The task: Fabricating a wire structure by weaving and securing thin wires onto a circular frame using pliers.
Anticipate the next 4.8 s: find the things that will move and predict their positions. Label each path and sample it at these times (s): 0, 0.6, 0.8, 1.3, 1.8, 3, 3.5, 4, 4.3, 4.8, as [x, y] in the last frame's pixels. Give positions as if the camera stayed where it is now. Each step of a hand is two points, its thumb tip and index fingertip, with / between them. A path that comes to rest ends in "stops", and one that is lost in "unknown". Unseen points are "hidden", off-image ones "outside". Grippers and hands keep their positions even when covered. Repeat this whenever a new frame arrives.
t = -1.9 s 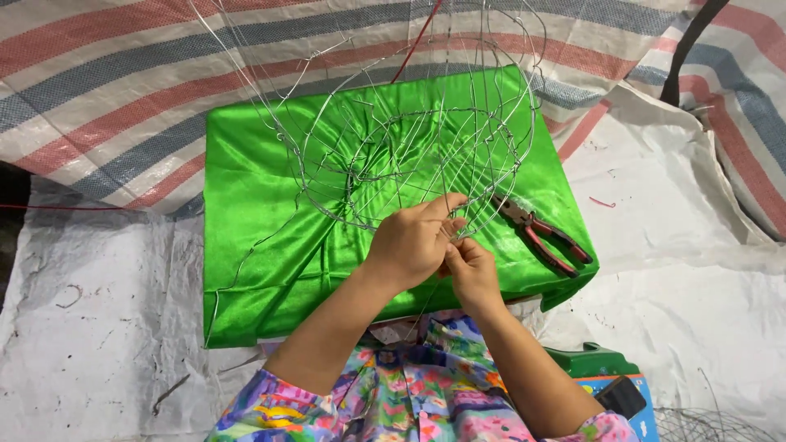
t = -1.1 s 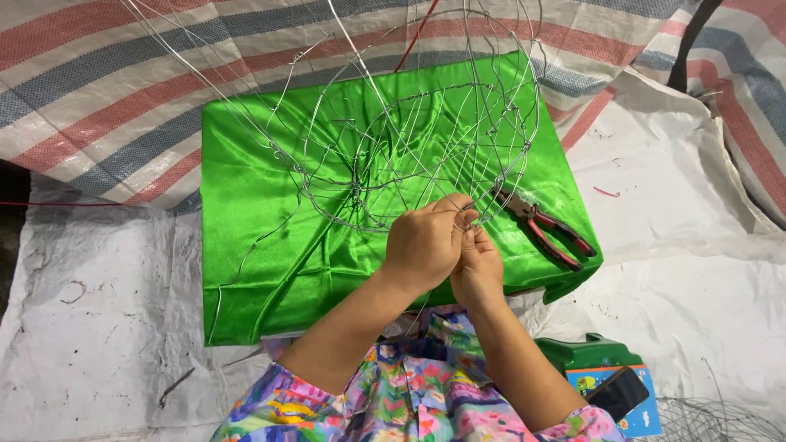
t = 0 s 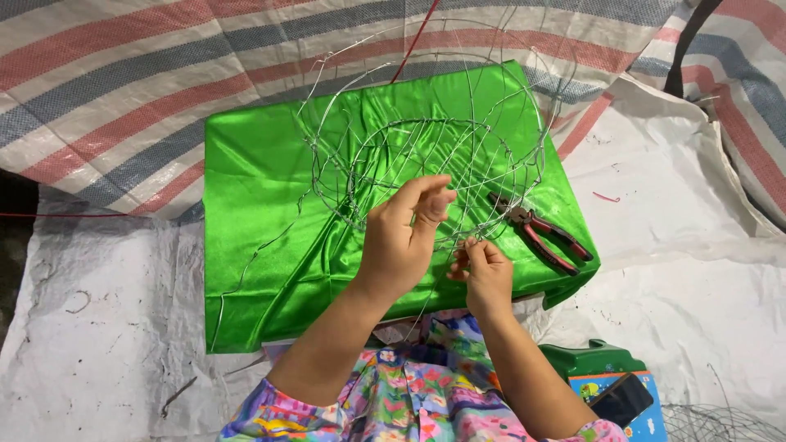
left hand: [445, 196]/[451, 182] [485, 240]/[478, 219] [480, 240]/[476, 214] [482, 236]/[478, 215] [476, 223]/[479, 216] [482, 235]/[479, 225] [474, 247]/[469, 227] [459, 254]/[447, 245] [457, 253]/[446, 243] [462, 260]/[453, 261]
right hand: [470, 238]/[463, 254] [473, 238]/[459, 250] [441, 253]/[440, 255] [436, 245]/[436, 253] [453, 242]/[450, 250] [452, 250]/[454, 256] [471, 240]/[473, 218] [461, 215]/[454, 226] [468, 224]/[458, 237] [466, 205]/[451, 217]

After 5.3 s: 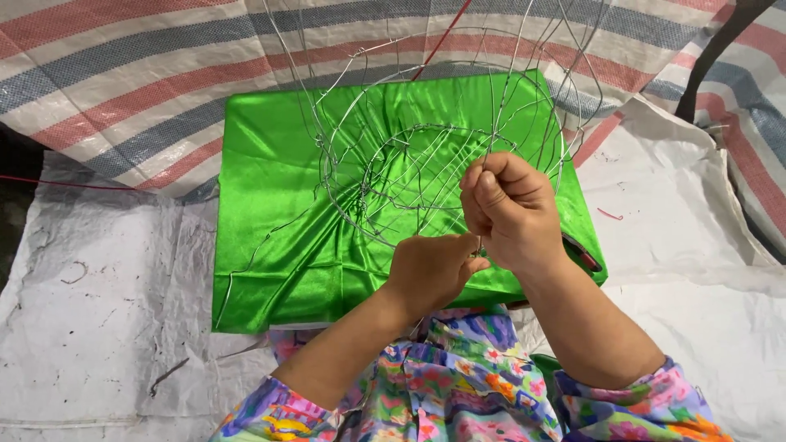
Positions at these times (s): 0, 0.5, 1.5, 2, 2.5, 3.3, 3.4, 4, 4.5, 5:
left hand: [484, 259]/[468, 253] [484, 262]/[462, 260] [478, 255]/[467, 212] [477, 278]/[463, 224] [487, 280]/[469, 257] [498, 260]/[486, 265] [489, 252]/[485, 266] [472, 252]/[478, 248] [459, 237]/[452, 223] [460, 238]/[441, 237]
right hand: [482, 171]/[466, 185] [471, 151]/[455, 160] [466, 154]/[487, 94] [480, 256]/[484, 199] [506, 300]/[503, 274] [494, 246]/[510, 231] [493, 245]/[507, 225] [492, 249]/[512, 222] [492, 246]/[514, 229] [492, 241]/[504, 228]

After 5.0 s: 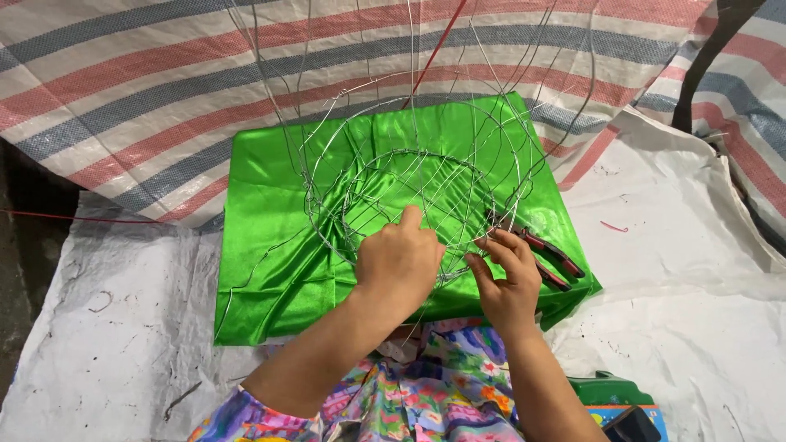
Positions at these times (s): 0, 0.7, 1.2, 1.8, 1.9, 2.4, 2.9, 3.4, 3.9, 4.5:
circular wire basket frame: [418, 187] [411, 186] [405, 191] [397, 180] [395, 180] [398, 176] [398, 176] [402, 175] [407, 175] [411, 181]
left hand: [436, 250]/[418, 250] [424, 234]/[417, 244] [433, 243]/[420, 249] [409, 258]/[386, 247] [402, 249]/[396, 248] [389, 242]/[399, 238] [394, 239]/[392, 231] [418, 230]/[424, 232] [421, 249]/[427, 242] [418, 284]/[401, 282]
right hand: [470, 252]/[479, 240] [483, 256]/[494, 251] [434, 170]/[414, 153] [396, 164]/[400, 107] [394, 171]/[398, 114] [408, 160]/[410, 125] [404, 153]/[395, 160] [437, 140]/[414, 160] [417, 214]/[409, 178] [406, 193]/[404, 177]

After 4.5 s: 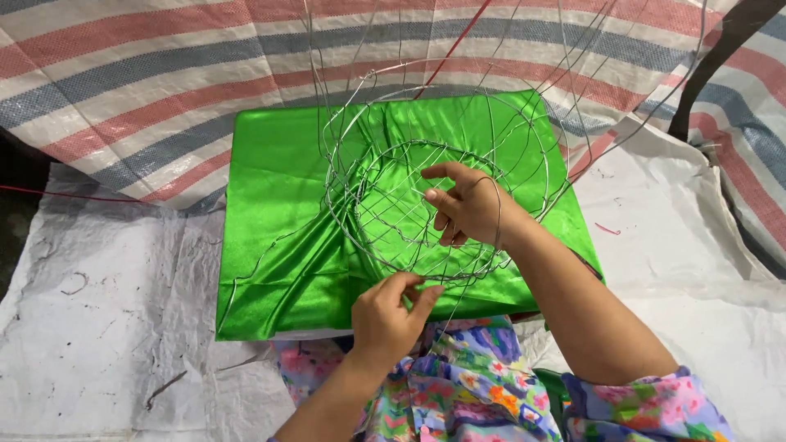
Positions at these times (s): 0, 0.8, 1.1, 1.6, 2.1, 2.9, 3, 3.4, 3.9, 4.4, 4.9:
left hand: [442, 288]/[421, 285] [427, 257]/[420, 291] [437, 289]/[426, 309] [434, 283]/[438, 240] [453, 250]/[441, 209] [442, 277]/[447, 243] [440, 276]/[440, 220] [451, 270]/[453, 203] [451, 233]/[463, 237] [458, 225]/[462, 254] [455, 223]/[463, 251]
right hand: [430, 193]/[425, 176] [497, 192]/[488, 159] [485, 214]/[477, 186] [489, 200]/[479, 178] [484, 197]/[470, 181] [472, 212]/[468, 192] [470, 210]/[468, 195] [464, 210]/[468, 218] [458, 209]/[471, 247] [483, 229]/[468, 225] [473, 218]/[469, 227]

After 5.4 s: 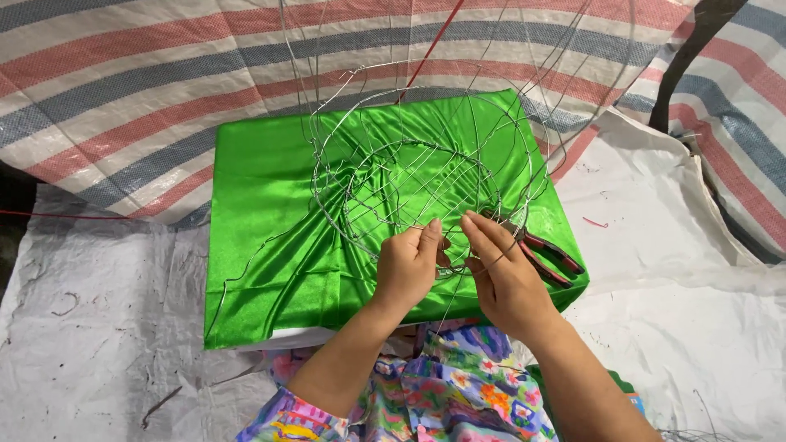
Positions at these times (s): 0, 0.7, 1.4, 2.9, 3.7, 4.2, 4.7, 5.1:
left hand: [439, 220]/[448, 254] [440, 224]/[447, 266] [439, 226]/[451, 257] [444, 268]/[476, 207] [446, 274]/[459, 216] [464, 253]/[443, 218] [461, 252]/[449, 220] [456, 245]/[449, 215]
right hand: [473, 255]/[462, 217] [467, 249]/[457, 219] [463, 253]/[459, 258] [455, 266]/[471, 224] [462, 253]/[458, 227] [457, 255]/[444, 232] [477, 228]/[461, 219] [462, 210]/[447, 205]

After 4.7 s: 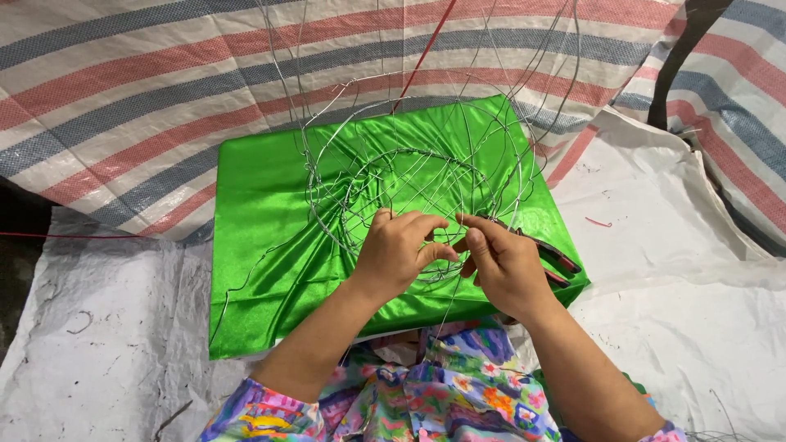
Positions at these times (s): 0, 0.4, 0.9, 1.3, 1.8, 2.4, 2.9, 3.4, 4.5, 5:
left hand: [459, 254]/[447, 223] [455, 248]/[447, 219] [450, 245]/[446, 231] [450, 246]/[448, 231] [464, 260]/[446, 245] [459, 252]/[441, 258] [457, 257]/[445, 254] [443, 244]/[444, 236] [446, 229]/[448, 232] [457, 231]/[454, 229]
right hand: [474, 231]/[459, 222] [459, 213]/[445, 209] [462, 217]/[461, 212] [454, 222]/[449, 217] [462, 216]/[456, 215] [456, 203]/[444, 201] [459, 197]/[447, 196] [467, 252]/[466, 236] [444, 244]/[438, 236] [449, 241]/[443, 231]

